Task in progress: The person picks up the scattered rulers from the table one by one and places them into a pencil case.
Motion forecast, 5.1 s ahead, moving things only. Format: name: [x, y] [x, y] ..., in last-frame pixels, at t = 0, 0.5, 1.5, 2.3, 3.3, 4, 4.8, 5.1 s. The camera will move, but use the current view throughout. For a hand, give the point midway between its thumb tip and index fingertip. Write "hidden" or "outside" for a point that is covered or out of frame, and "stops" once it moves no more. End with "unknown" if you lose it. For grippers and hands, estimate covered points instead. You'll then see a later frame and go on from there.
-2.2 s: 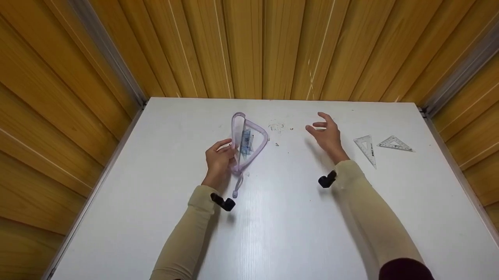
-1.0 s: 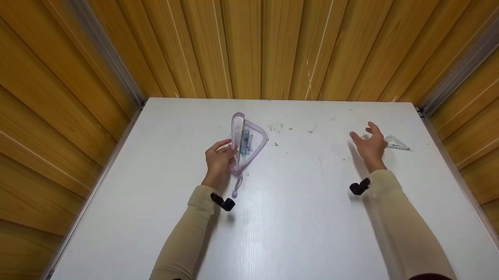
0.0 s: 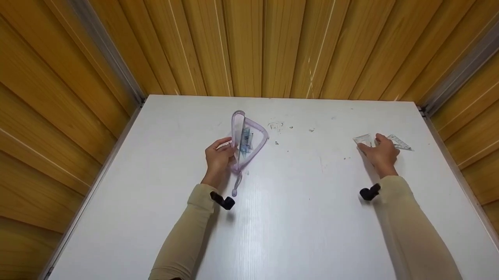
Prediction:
clear long set square ruler: [365, 143] [365, 143] [365, 142] [367, 144] [366, 146] [358, 138] [344, 129] [337, 128]
right hand: [374, 141] [372, 144] [374, 145] [376, 145] [378, 143] [370, 132] [355, 123] [347, 122]

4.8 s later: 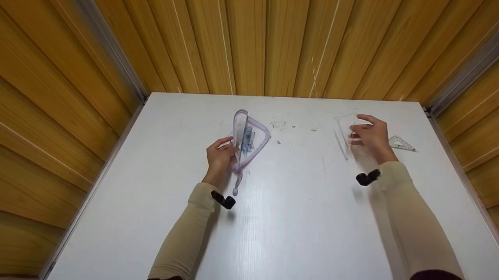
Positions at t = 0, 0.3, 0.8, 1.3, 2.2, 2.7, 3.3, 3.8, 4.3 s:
clear long set square ruler: [347, 129] [340, 129] [325, 127] [313, 126] [288, 129] [275, 130] [260, 133] [252, 135] [249, 136]
right hand: [358, 123] [350, 122] [335, 121] [323, 121] [298, 122] [283, 125] [270, 127] [263, 129] [259, 131]

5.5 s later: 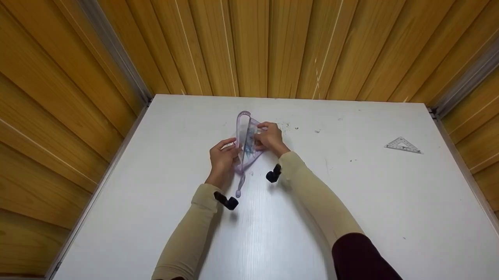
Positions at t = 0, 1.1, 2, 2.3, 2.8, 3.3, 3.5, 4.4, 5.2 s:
right hand: [260, 134] [261, 133] [266, 127] [269, 124] [286, 122] [312, 120] [321, 121] unknown

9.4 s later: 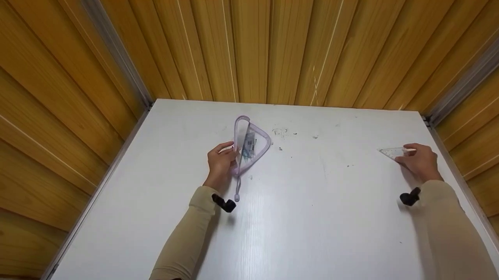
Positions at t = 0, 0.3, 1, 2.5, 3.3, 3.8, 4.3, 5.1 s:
clear isosceles set square ruler: [395, 153] [396, 154] [389, 146] [350, 134] [325, 130] [311, 128] [296, 129] [274, 133]
right hand: [405, 156] [407, 153] [401, 145] [363, 133] [336, 128] [323, 126] [306, 127] [283, 132]

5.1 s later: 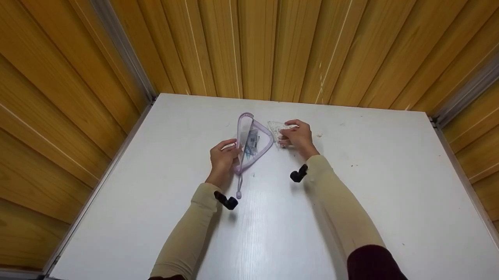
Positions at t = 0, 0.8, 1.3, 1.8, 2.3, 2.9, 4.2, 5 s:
clear isosceles set square ruler: [278, 131] [259, 136] [254, 139] [251, 140] stops
right hand: [287, 130] [269, 135] [263, 137] [261, 139] [262, 139] [262, 141] [271, 129] [296, 127]

